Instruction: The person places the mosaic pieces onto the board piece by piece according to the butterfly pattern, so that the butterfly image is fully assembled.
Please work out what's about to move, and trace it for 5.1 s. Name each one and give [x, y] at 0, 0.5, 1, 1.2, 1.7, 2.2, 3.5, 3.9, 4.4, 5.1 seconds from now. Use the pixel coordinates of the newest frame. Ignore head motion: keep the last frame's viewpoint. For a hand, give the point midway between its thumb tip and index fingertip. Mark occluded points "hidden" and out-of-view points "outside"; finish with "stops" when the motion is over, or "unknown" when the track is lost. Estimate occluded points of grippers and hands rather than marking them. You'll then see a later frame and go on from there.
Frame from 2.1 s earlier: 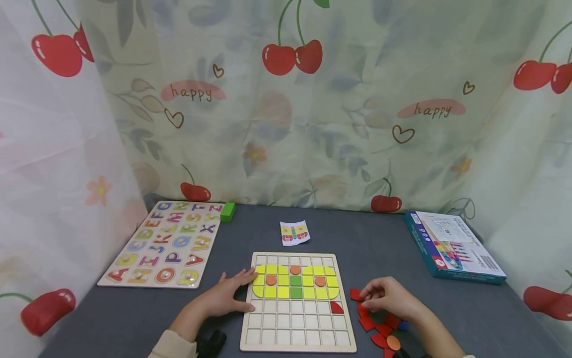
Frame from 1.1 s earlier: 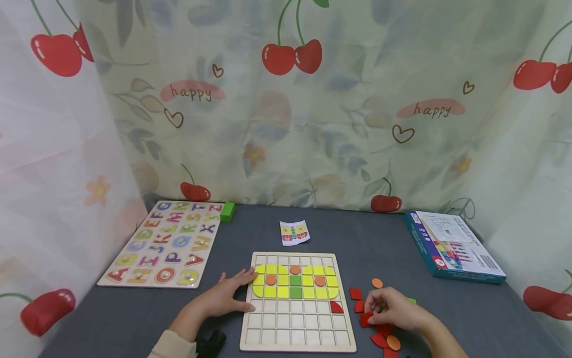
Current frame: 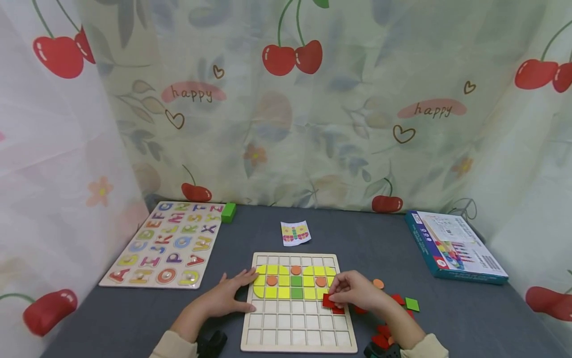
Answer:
red square tile: [392, 322] [392, 322] [392, 322] [392, 322] [392, 322] [392, 322] [368, 302] [344, 297] [314, 299] [311, 307]
right hand: [328, 293] [323, 297] [326, 297] [335, 290] [361, 293] [383, 309] [365, 292] [341, 287] [315, 293] [312, 298]

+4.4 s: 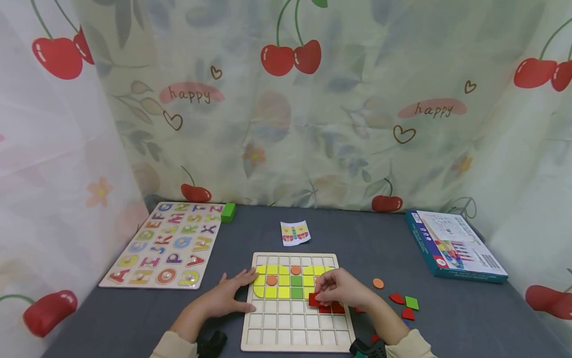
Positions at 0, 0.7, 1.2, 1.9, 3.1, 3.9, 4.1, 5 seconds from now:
green square tile: [412, 302] [412, 302] [412, 302] [412, 302] [396, 288] [332, 285] [321, 291] [298, 305]
right hand: [315, 292] [312, 298] [349, 282] [405, 285] [393, 280] [331, 276] [319, 281] [299, 297]

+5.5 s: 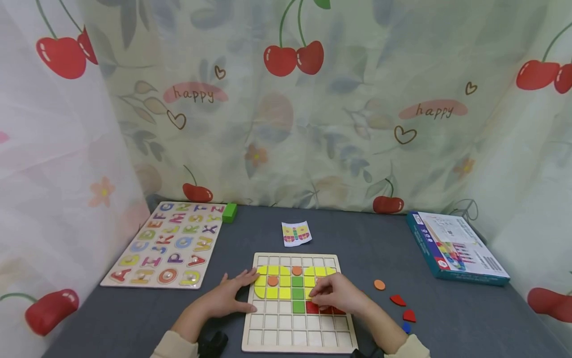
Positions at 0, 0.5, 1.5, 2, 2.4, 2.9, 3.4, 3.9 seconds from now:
red square tile: hidden hidden [357, 295] [353, 293] [334, 290] [299, 294] [285, 305] [284, 307]
right hand: [310, 294] [338, 287] [355, 291] [350, 284] [332, 280] [300, 286] [287, 296] [290, 296]

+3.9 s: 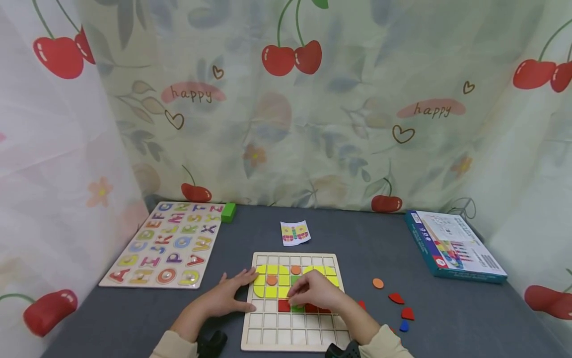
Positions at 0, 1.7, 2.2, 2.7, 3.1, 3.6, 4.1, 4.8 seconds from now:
red square tile: hidden [390, 353] [386, 350] [382, 346] [379, 343] [334, 309] [298, 299] [271, 304]
right hand: [289, 296] [388, 340] unknown

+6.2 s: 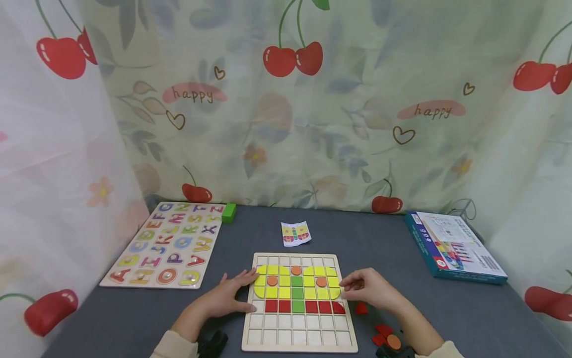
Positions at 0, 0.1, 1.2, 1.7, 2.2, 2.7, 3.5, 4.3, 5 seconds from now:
red quarter-circle tile: hidden hidden [396, 297] [395, 292] [371, 275] [331, 274] [279, 288] [259, 306] [257, 306]
right hand: [338, 287] [350, 286] [390, 293] [386, 282] [364, 266] [324, 266] [274, 280] [259, 297] [261, 300]

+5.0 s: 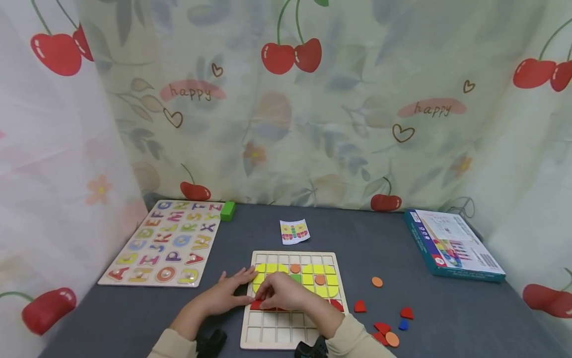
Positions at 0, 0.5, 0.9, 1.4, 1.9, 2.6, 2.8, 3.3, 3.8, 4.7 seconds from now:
red quarter-circle tile: [359, 306] [359, 306] [359, 306] [359, 306] [357, 305] [356, 305] [356, 305] [342, 296] [297, 299] [256, 318]
right hand: [260, 298] [293, 284] [336, 283] [353, 298] [354, 301] [352, 301] [349, 300] [335, 290] [295, 295] [257, 310]

